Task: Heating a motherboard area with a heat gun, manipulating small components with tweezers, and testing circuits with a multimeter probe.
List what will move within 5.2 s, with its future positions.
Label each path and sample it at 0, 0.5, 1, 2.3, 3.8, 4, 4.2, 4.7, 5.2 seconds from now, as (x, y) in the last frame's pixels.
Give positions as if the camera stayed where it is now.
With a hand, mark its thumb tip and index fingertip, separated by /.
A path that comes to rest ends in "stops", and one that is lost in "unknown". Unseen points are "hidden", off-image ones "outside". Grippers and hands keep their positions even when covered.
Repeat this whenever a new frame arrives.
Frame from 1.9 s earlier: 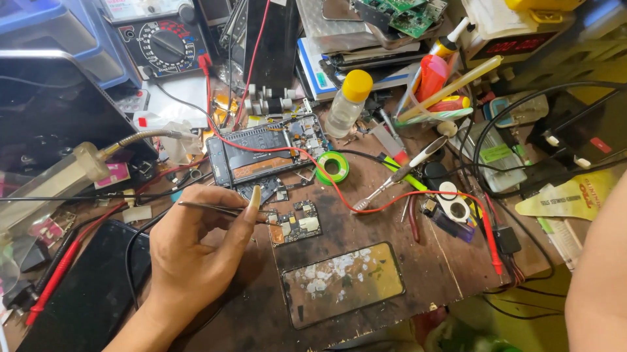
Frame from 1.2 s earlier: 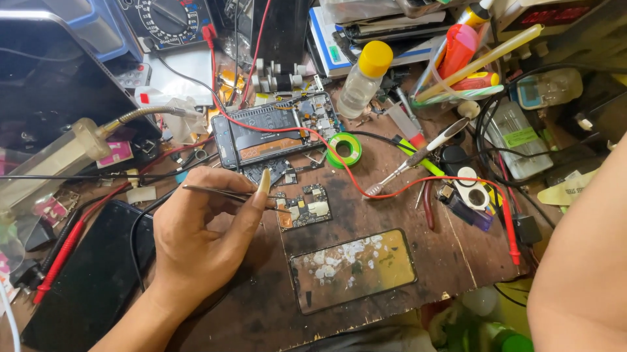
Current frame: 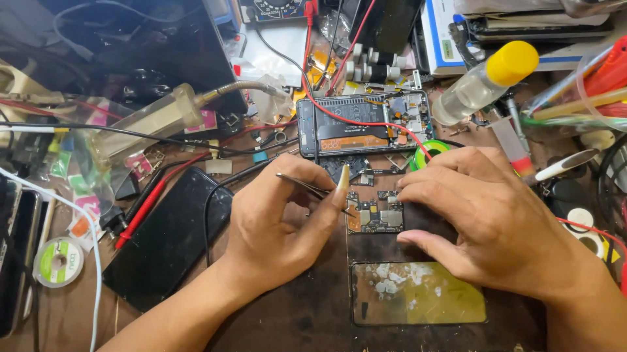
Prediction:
metal tweezers: (315, 192) (312, 188) (296, 181) (294, 177) (308, 185) stops
phone motherboard: (374, 213) (375, 214) (404, 215) (376, 212) (382, 217) stops
left hand: (337, 190)/(324, 190) (338, 183)/(321, 186) (322, 175)/(307, 174) (319, 168)/(301, 166) (333, 179)/(318, 179) (333, 181)/(319, 178) (333, 180)/(319, 179) (335, 181)/(319, 181) (335, 182)/(319, 185)
right hand: (402, 239)/(405, 202) (395, 236)/(401, 207) (410, 243)/(436, 190) (370, 239)/(363, 193) (403, 234)/(397, 193) (408, 231)/(410, 199) stops

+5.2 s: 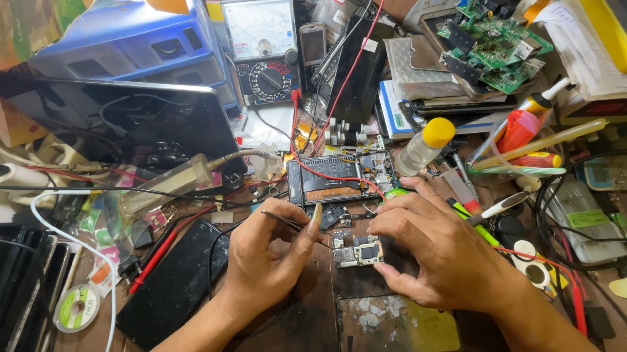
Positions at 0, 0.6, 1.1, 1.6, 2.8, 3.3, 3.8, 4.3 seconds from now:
metal tweezers: (296, 227) (297, 226) (284, 220) (272, 211) (304, 244) (311, 255) stops
phone motherboard: (358, 250) (358, 250) (358, 239) (357, 239) (360, 238) (355, 240) stops
left hand: (315, 222)/(303, 225) (315, 223)/(304, 225) (301, 214)/(290, 216) (289, 205)/(276, 206) (331, 235)/(307, 235) (338, 250)/(316, 246) stops
right hand: (377, 260)/(372, 234) (376, 262)/(372, 234) (376, 257)/(385, 231) (377, 261)/(392, 232) (379, 261)/(399, 226) (371, 262)/(385, 225) stops

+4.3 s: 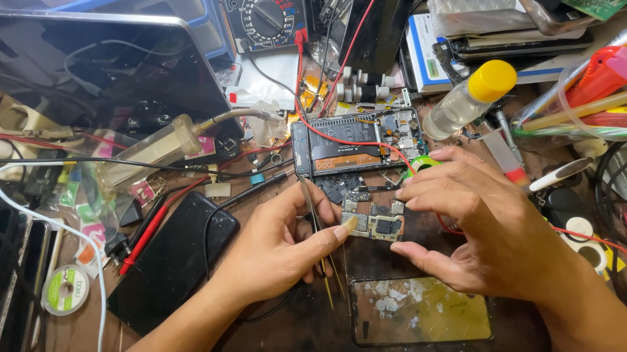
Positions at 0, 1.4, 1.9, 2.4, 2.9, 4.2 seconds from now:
metal tweezers: (318, 235) (318, 235) (319, 234) (270, 193) (306, 205) (293, 197)
left hand: (351, 228)/(327, 223) (348, 231)/(332, 223) (349, 231)/(332, 223) (285, 172)/(278, 178) (328, 205)/(314, 210) (313, 194)/(299, 202)
right hand: (389, 249)/(415, 205) (394, 241)/(410, 201) (394, 240)/(413, 202) (400, 247)/(409, 206) (396, 239)/(409, 198) (394, 238)/(405, 196)

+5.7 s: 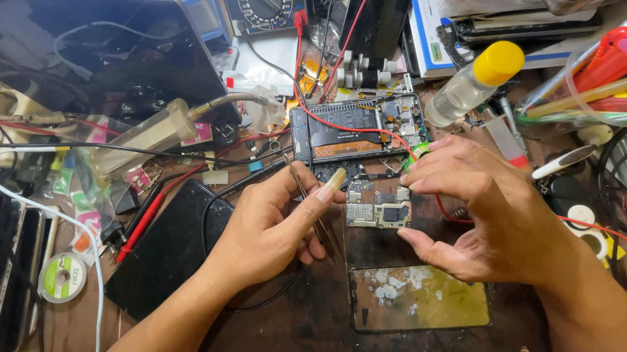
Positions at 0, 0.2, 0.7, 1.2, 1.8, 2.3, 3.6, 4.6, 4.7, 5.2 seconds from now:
metal tweezers: (312, 210) (312, 209) (310, 205) (279, 175) (289, 171) (286, 171) (292, 174) stops
phone motherboard: (378, 207) (378, 207) (378, 210) (374, 219) (372, 221) (372, 220) (371, 217) stops
left hand: (329, 191)/(314, 207) (329, 191)/(316, 207) (328, 189)/(318, 204) (291, 162)/(286, 170) (309, 173)/(298, 167) (308, 172)/(299, 166) (315, 173)/(303, 170) (316, 176)/(305, 171) stops
right hand: (397, 232)/(422, 187) (396, 231)/(419, 190) (396, 231)/(411, 188) (395, 236)/(400, 192) (394, 239)/(392, 192) (392, 237)/(393, 190) (391, 233)/(396, 188) (389, 232)/(394, 183) stops

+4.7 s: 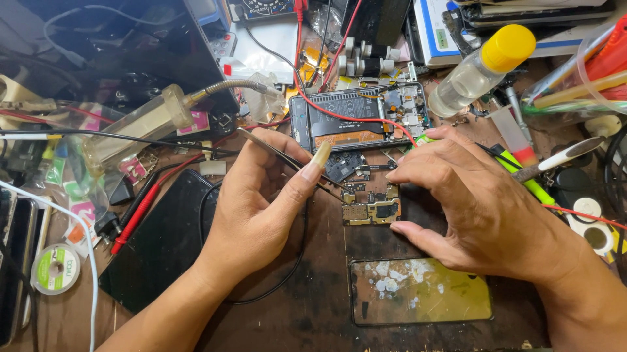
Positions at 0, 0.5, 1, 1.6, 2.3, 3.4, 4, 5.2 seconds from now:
metal tweezers: (293, 164) (294, 165) (294, 165) (294, 165) (294, 167) (341, 271) (501, 153) (456, 157)
left hand: (316, 166)/(304, 162) (318, 167)/(306, 163) (318, 167)/(306, 163) (317, 167)/(305, 163) (318, 168)/(306, 162) (371, 253)/(365, 237) (282, 184)/(278, 165) (255, 182)/(266, 165)
right hand: (390, 224)/(396, 173) (391, 225)/(395, 174) (391, 225)/(395, 174) (391, 226)/(397, 172) (392, 229)/(395, 176) (391, 248)/(377, 235) (501, 150)/(512, 144) (486, 148)/(489, 142)

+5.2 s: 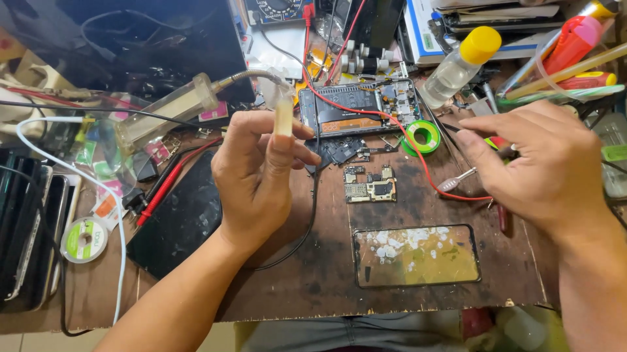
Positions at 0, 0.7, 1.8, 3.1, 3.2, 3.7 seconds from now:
red multimeter probe: (615, 231) (615, 231) (389, 182) (531, 130) (537, 128) (476, 175)
left hand: (283, 137)/(287, 131) (298, 139)/(296, 134) (343, 178)/(341, 174) (135, 127)/(183, 99) (80, 87)/(136, 87) (248, 180)/(251, 147)
right hand: (465, 130)/(467, 124) (533, 222)/(546, 202) (356, 190)/(367, 175) unknown

